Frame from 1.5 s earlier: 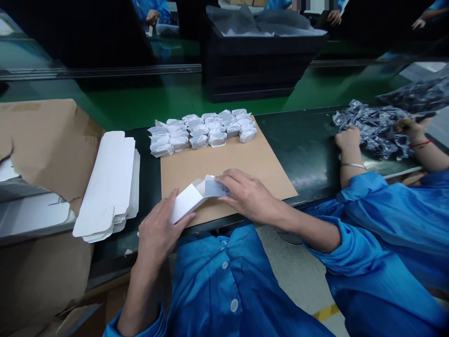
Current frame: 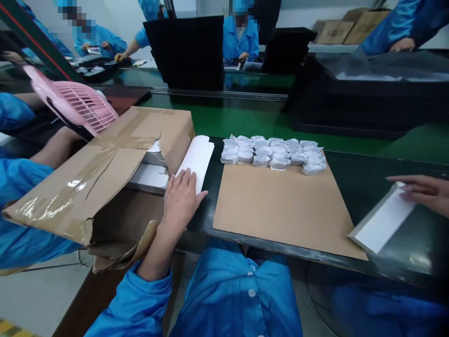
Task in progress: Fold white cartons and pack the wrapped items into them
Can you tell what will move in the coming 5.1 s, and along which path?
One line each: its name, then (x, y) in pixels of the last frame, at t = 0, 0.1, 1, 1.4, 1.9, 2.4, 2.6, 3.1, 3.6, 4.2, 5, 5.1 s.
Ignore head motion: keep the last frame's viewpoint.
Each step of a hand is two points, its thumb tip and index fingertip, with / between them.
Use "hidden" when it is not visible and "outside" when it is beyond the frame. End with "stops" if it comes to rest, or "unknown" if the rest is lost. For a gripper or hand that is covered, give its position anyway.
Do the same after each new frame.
white carton: (196, 163) (191, 166) (286, 192) (283, 222) (281, 224) (295, 193) (272, 197) (276, 230) (283, 238) (280, 224) (275, 216) (277, 216)
small wrapped item: (279, 162) (279, 162) (279, 162) (279, 162) (279, 162) (279, 162) (279, 162) (279, 162) (279, 162) (279, 162) (279, 162) (290, 180)
left hand: (206, 188)/(198, 172) (194, 185)/(191, 173) (232, 198)/(222, 177) (256, 202)/(250, 196) (255, 217)/(253, 203) (256, 195)/(251, 172) (290, 212)/(254, 174) (284, 227)/(281, 206) (284, 230)/(270, 187) (276, 202)/(257, 183) (272, 222)/(279, 209) (272, 222)/(280, 210)

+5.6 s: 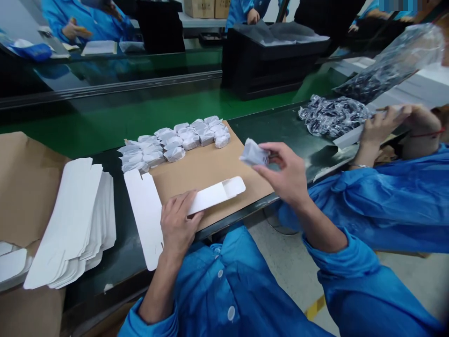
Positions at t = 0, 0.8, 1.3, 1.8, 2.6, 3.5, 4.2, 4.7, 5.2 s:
white carton: (207, 198) (209, 200) (205, 200) (204, 203) (216, 195) (346, 140) stops
white carton: (145, 216) (145, 216) (145, 216) (145, 216) (145, 216) (192, 218) (200, 203) (185, 228) (188, 239)
small wrapped item: (255, 154) (240, 188) (230, 189) (229, 193) hidden hidden hidden hidden hidden
left hand: (199, 207)/(198, 190) (201, 206)/(199, 186) (196, 206)/(196, 188) (192, 208)/(196, 189) (219, 201)/(213, 180) (150, 227)/(151, 213) (162, 216)/(160, 204) (195, 212)/(180, 196) (200, 215)/(180, 201)
right hand: (247, 168)/(247, 153) (242, 197)/(233, 174) (239, 206)/(227, 182) (237, 217)/(225, 183) (233, 185)/(234, 184) (182, 218)/(171, 208) (205, 207)/(199, 190) (190, 223)/(183, 205) (181, 207)/(185, 200)

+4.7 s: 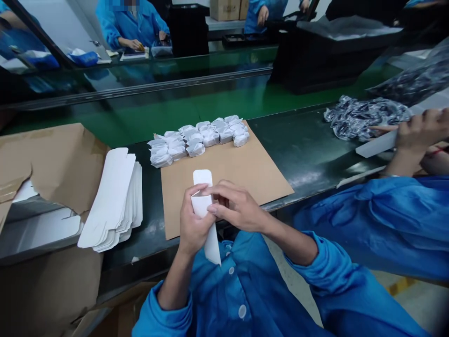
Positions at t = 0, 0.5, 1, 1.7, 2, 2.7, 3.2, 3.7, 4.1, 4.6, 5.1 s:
white carton: (206, 215) (208, 226) (207, 229) (210, 223) (203, 205) (198, 215) (190, 211) (194, 211) (199, 212) (198, 203) (233, 175)
small wrapped item: (196, 150) (196, 150) (196, 150) (196, 150) (194, 150) (220, 165) (223, 174) (221, 197) (226, 200) (222, 189) hidden
left hand: (216, 203)/(203, 186) (220, 207)/(202, 191) (219, 212)/(201, 181) (198, 193)/(187, 180) (181, 181)/(176, 176) (198, 222)/(197, 205) (188, 220)/(185, 203) (192, 218)/(187, 201) (198, 220)/(194, 202) (204, 208)/(195, 194) (189, 201)/(175, 183)
right hand: (213, 211)/(206, 194) (206, 195)/(208, 190) (210, 199)/(208, 198) (189, 187)/(186, 188) (196, 153)/(190, 152) (221, 172)/(214, 163) (231, 176)/(223, 172) (225, 205)/(214, 194) (228, 204)/(215, 190) (222, 194)/(216, 168) (251, 158)/(246, 148)

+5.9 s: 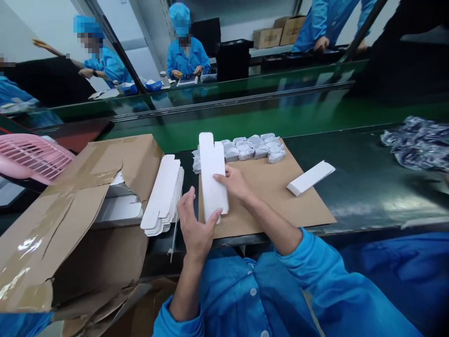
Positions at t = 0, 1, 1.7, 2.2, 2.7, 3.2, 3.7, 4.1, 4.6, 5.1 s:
white carton: (213, 177) (250, 211) (235, 225) (234, 230) (237, 236) (243, 237) (237, 214) (237, 219) (235, 218) (234, 206)
small wrapped item: hidden hidden hidden hidden hidden hidden (234, 159) (233, 160) (255, 179) (276, 196)
small wrapped item: hidden hidden hidden hidden hidden (249, 153) (249, 153) (248, 152) (252, 163) (252, 163)
left hand: (214, 204)/(191, 185) (217, 205)/(220, 201) (243, 213)/(230, 194) (242, 218)/(230, 197) (245, 224)/(219, 188) (242, 212)/(229, 195) (219, 197)/(214, 183) (232, 222)/(249, 209) (235, 223)/(245, 210) (230, 213)/(233, 195)
right hand: (210, 178)/(210, 175) (255, 214)/(244, 200) (243, 203)/(235, 193) (236, 201)/(235, 194) (239, 205)/(236, 203) (239, 207)/(235, 192) (237, 172)/(233, 172) (234, 162)/(228, 161) (261, 180)/(261, 174) (285, 205)/(282, 192)

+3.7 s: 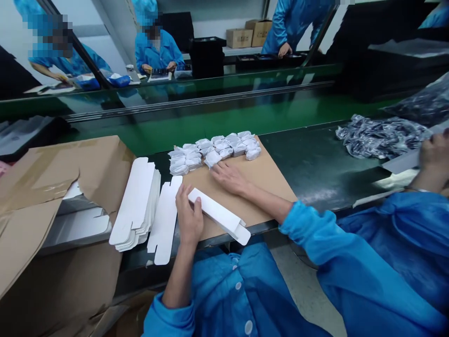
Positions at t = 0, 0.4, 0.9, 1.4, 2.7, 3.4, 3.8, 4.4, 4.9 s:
white carton: (218, 214) (218, 219) (217, 218) (214, 207) (214, 208) (214, 220) (208, 234) (204, 233) (205, 230)
small wrapped item: (213, 159) (212, 160) (234, 177) (252, 192) (244, 194) (246, 209) (241, 228) (232, 230) (228, 227)
small wrapped item: (225, 153) (225, 152) (229, 162) stops
left hand: (198, 200)/(193, 186) (214, 223)/(230, 208) (217, 223)/(226, 209) (212, 214)/(213, 195) (216, 215)/(212, 196) (222, 224)/(220, 207) (237, 234)/(234, 224) (224, 233)/(230, 227) (223, 231)/(227, 228)
right hand: (216, 172)/(213, 172) (213, 162)/(206, 162) (240, 178)/(240, 172) (261, 200)/(258, 187) (254, 202)/(252, 189) (259, 217)/(246, 206) (262, 253)/(245, 235) (260, 249)/(240, 231) (253, 258)/(234, 235)

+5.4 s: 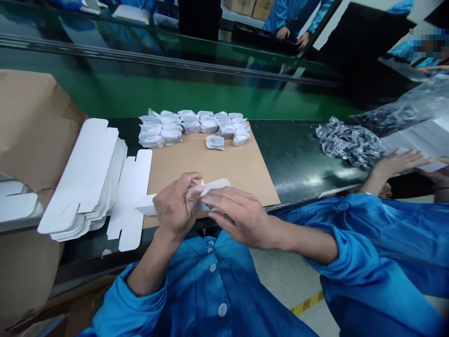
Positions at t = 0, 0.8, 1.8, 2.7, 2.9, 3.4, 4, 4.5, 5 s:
white carton: (181, 198) (273, 165) (273, 165) hidden hidden hidden hidden hidden hidden
white carton: (131, 198) (136, 198) (205, 225) (212, 216) (218, 206) (179, 199) (200, 221) (195, 222) (200, 231)
left hand: (196, 188)/(199, 179) (162, 235)/(149, 213) (166, 214)/(157, 184) (179, 217)/(187, 205) (175, 207)/(184, 202) (199, 196)/(158, 172) (205, 211)/(194, 195) (204, 210)/(170, 173) (206, 220)/(190, 181)
right hand: (218, 212)/(205, 197) (262, 152)/(261, 142) (214, 223)/(214, 225) (218, 217)/(208, 196) (219, 209)/(207, 195) (196, 221)/(194, 190) (206, 168)/(206, 182) (198, 197)/(188, 195) (202, 220)/(186, 210)

